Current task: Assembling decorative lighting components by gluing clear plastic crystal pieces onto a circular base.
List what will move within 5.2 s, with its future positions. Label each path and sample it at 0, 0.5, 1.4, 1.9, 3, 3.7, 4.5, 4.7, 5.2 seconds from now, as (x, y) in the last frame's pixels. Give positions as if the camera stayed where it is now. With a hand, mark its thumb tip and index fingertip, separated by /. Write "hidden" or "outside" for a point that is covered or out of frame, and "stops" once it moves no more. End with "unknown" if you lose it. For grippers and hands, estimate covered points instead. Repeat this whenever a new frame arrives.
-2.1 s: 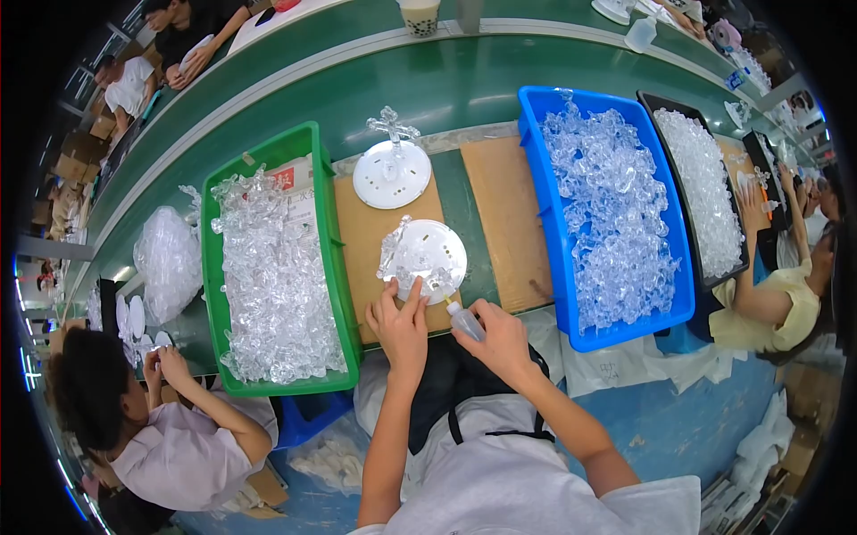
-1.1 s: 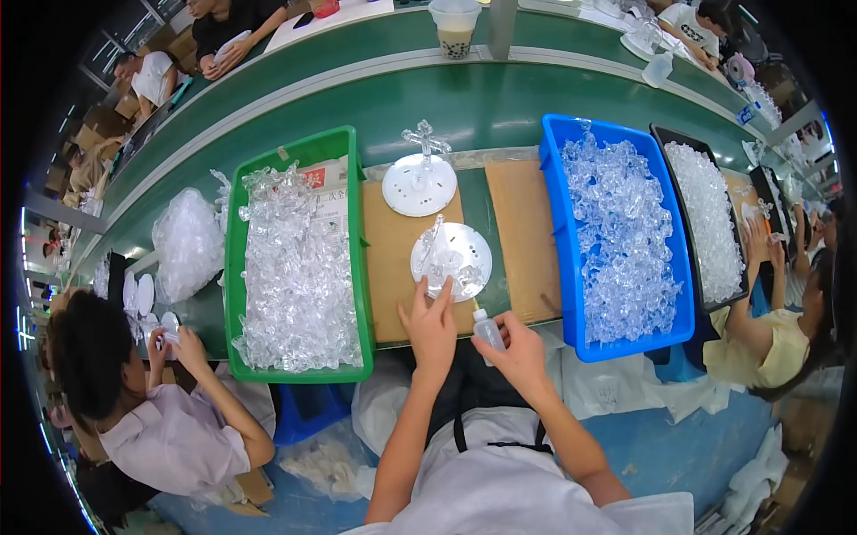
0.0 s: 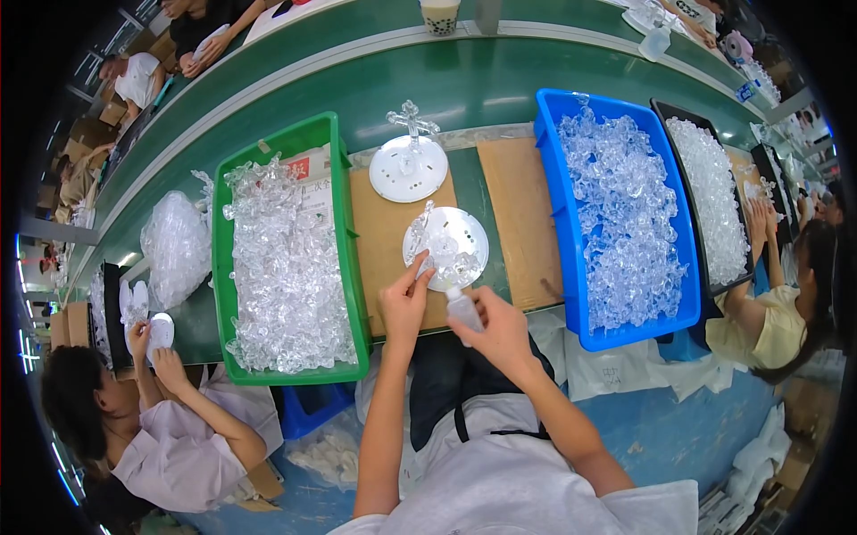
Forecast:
small glue squeeze bottle: (463, 310) (522, 234) (515, 231) stops
white round base with crystal cross: (447, 249) (447, 249) (463, 69) (545, 76) stops
white round base with crystal cross: (408, 169) (408, 169) (408, 169) (406, 190) (422, 258) stops
clear plastic crystal piece: hidden hidden hidden hidden hidden (325, 221) (408, 317) (421, 301) (448, 285)
left hand: (429, 272)/(422, 253) (426, 276)/(417, 255) (422, 289)/(415, 275) (431, 290)/(417, 271) (468, 275)/(452, 249) (447, 276)/(434, 257) (430, 321)/(414, 296) (432, 316)/(415, 292) (438, 307)/(428, 289)
right hand: (453, 320)/(470, 298) (510, 252)/(542, 223) (501, 47)/(496, 38) (433, 158)/(413, 142) (214, 284)/(216, 278) (352, 223)/(345, 217) (436, 329)/(414, 293) (440, 316)/(425, 284) (450, 295)/(453, 263)

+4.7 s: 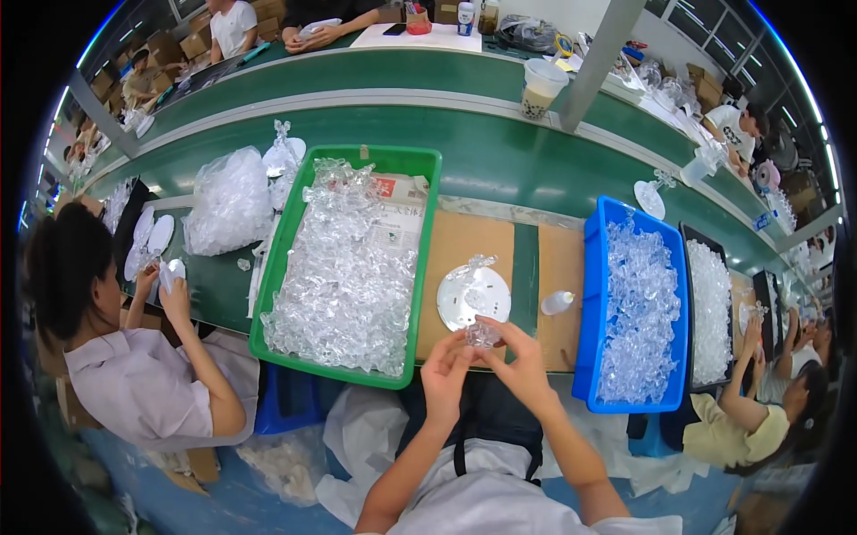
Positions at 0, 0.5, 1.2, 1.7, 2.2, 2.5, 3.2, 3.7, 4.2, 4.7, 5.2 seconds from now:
white round base with crystal cross: (285, 155) (285, 155) (285, 155) (285, 155) (285, 155) (285, 155) (285, 155) (285, 155) (516, 205) (507, 224) (507, 224)
clear plastic crystal piece: (482, 334) (497, 330) (473, 318) stops
clear plastic crystal piece: hidden hidden hidden hidden hidden hidden hidden hidden hidden (641, 269) (486, 358)
left hand: (474, 352)/(465, 328) (473, 349)/(471, 330) (486, 370)/(476, 342) (489, 370)/(476, 342) (488, 368)/(477, 342) (489, 368)/(477, 340) (484, 363)/(479, 333) (486, 376)/(482, 343) (472, 370)/(472, 339) (473, 364)/(473, 337) (471, 364)/(468, 343)
right hand: (482, 354)/(479, 324) (489, 341)/(497, 315) (468, 321)/(480, 314) (472, 318)/(484, 311) (472, 317)/(485, 309) (472, 316)/(486, 309) (468, 314)/(484, 307) (467, 143)/(455, 125) (547, 202)/(533, 184) (639, 282)/(641, 267) (495, 370)/(500, 350)

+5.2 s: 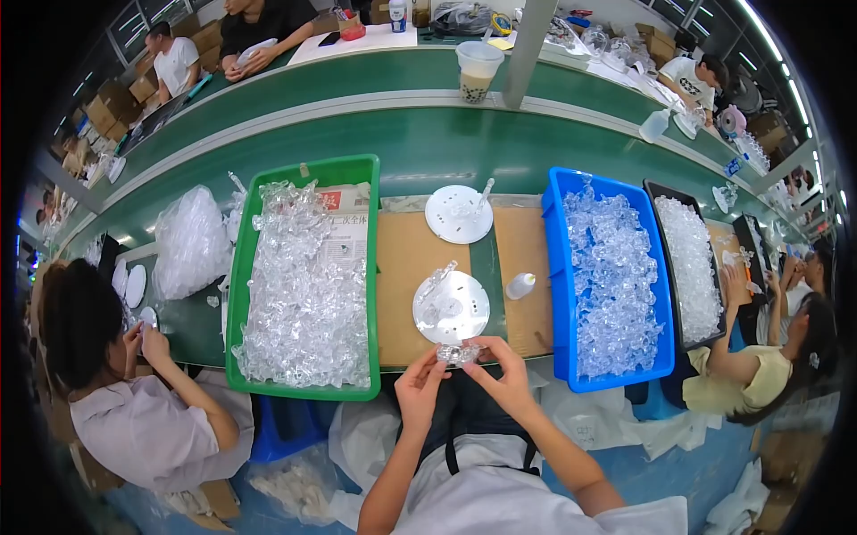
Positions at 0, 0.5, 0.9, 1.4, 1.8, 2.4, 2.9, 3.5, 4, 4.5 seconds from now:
small glue squeeze bottle: (521, 285) (521, 285) (521, 285) (521, 285) (521, 285) (521, 285) (476, 371) (468, 371) (475, 369) (468, 374)
clear plastic crystal piece: (458, 354) (454, 330) (452, 329) (457, 328) (454, 328) (462, 326) stops
left hand: (444, 363)/(438, 341) (438, 350)/(437, 333) (441, 349)/(440, 330) (446, 340)/(447, 322) (439, 348)/(439, 329) (442, 343)/(445, 324) (438, 342)/(443, 322) (436, 342)/(441, 323) (437, 342)/(444, 323) (434, 332)/(429, 316)
right hand: (468, 365)/(470, 345) (470, 331)/(464, 321) (465, 334)/(459, 326) (467, 332)/(463, 323) (468, 333)/(463, 325) (508, 300)/(532, 286) (461, 382)/(483, 365) (452, 378)/(475, 367) (459, 376)/(481, 366) (452, 379)/(473, 368)

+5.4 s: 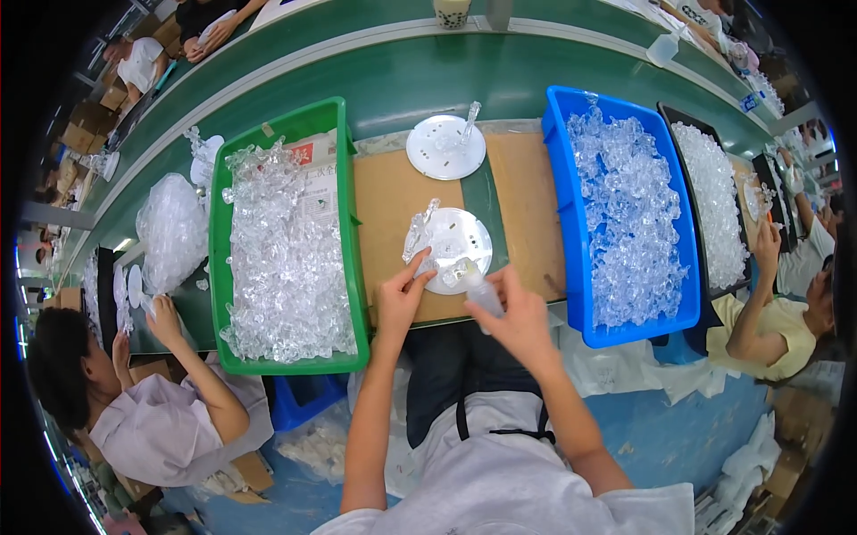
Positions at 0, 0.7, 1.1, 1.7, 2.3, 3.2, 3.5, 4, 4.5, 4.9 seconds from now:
small glue squeeze bottle: (483, 294) (515, 215) stops
white round base with crystal cross: (450, 250) (450, 250) (403, 139) (468, 53) stops
white round base with crystal cross: (446, 147) (446, 147) (446, 149) (445, 153) (429, 244) stops
white round base with crystal cross: (205, 160) (205, 160) (205, 160) (205, 160) (205, 160) (205, 160) (205, 160) (205, 160) (205, 160) (401, 101)
clear plastic crystal piece: hidden hidden hidden hidden hidden (454, 252) (427, 262) (422, 262) (415, 264) (415, 264)
left hand: (431, 273)/(423, 249) (426, 313)/(415, 291) (434, 319)/(415, 294) (438, 317)/(421, 296) (444, 294)/(429, 263) (456, 309)/(445, 281) (454, 310)/(446, 283) (454, 308)/(447, 285) (456, 313)/(441, 281) (442, 313)/(430, 282)
right hand: (470, 301)/(493, 279) (497, 249)/(481, 216) (464, 65)/(452, 53) (473, 116)/(491, 101) (397, 185)/(368, 193) (464, 266)/(485, 254) (430, 270)/(450, 260) (425, 270)/(443, 259) (406, 98)/(435, 65) (431, 77)/(440, 73)

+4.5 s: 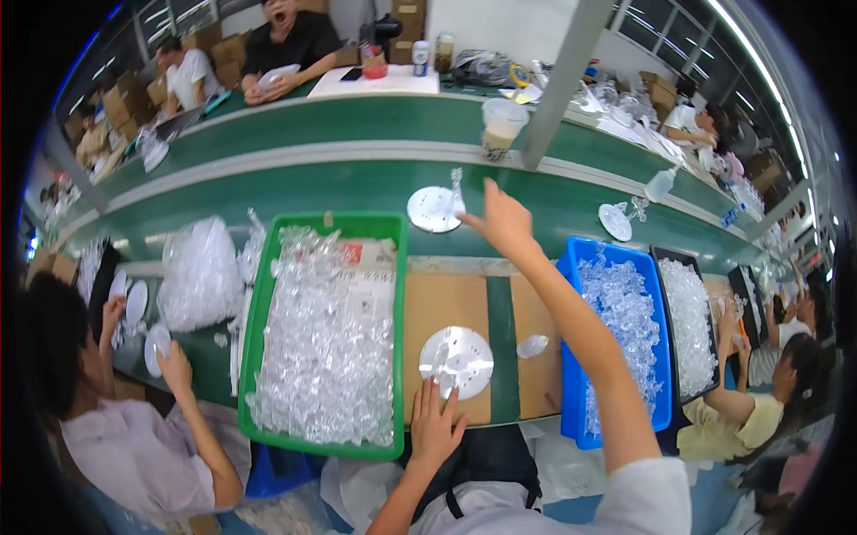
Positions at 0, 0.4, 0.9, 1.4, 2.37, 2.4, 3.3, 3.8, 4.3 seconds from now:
small glue squeeze bottle: (533, 346) (533, 346) (533, 346) (533, 346) (533, 346) (533, 346) (522, 380) (506, 408) (505, 405)
white round base with crystal cross: (435, 209) (454, 240) (470, 288) stops
clear plastic crystal piece: hidden hidden (588, 296) (484, 373) (469, 368) stops
left hand: (469, 417)/(461, 389) (455, 416)/(450, 388) (456, 409)/(453, 384) (460, 404)/(458, 381) (457, 402)/(458, 382) (457, 401)/(458, 382) (459, 391)/(456, 376) stops
right hand: (462, 226)/(489, 201) (484, 211)/(490, 207) (590, 303)/(592, 293) (485, 389)/(487, 369) (483, 372)/(474, 372) (482, 372)/(474, 372) (512, 388)/(529, 365) (497, 419)/(503, 397) (496, 417)/(503, 397)

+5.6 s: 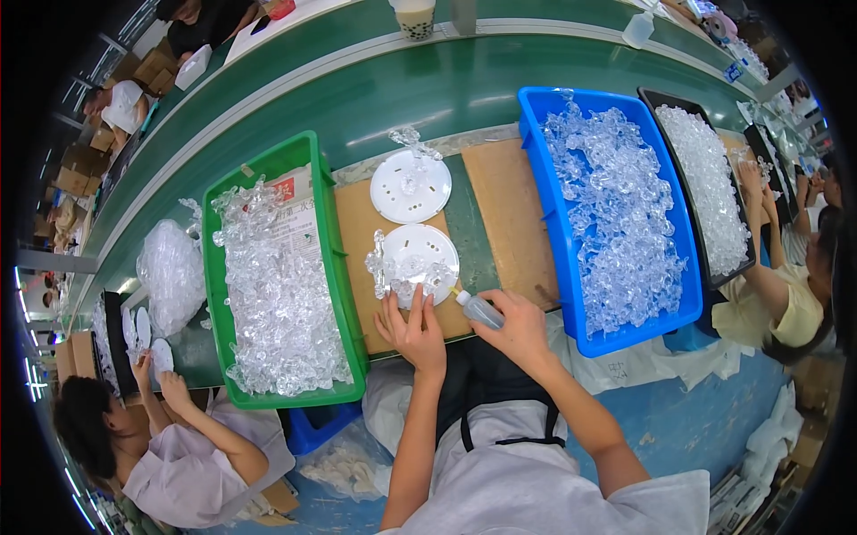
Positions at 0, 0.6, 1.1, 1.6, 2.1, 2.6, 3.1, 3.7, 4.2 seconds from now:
small glue squeeze bottle: (479, 310) (476, 324) (445, 329) (466, 319) (496, 236) (496, 236) (496, 236) (496, 236) hidden
white round base with crystal cross: (418, 265) (418, 265) (418, 265) (418, 265) (418, 265) (374, 277) (457, 68) (220, 130) (220, 130)
white round base with crystal cross: (411, 185) (411, 185) (411, 185) (411, 185) (411, 185) (411, 185) (411, 185) (419, 256) (430, 260)
left hand: (428, 299)/(419, 288) (401, 303)/(386, 299) (410, 291)/(396, 274) (410, 293)/(396, 277) (423, 326)/(411, 313) (426, 337)/(417, 322) (430, 337)/(422, 321) (446, 329)/(430, 301) (456, 328)/(437, 302)
right hand: (478, 320)/(483, 299) (469, 336)/(480, 310) (445, 339)/(455, 318) (462, 330)/(473, 305) (507, 263)/(534, 227) (414, 228)/(402, 233) (465, 40)/(478, 36) (407, 230)/(385, 229) (349, 238)/(339, 231)

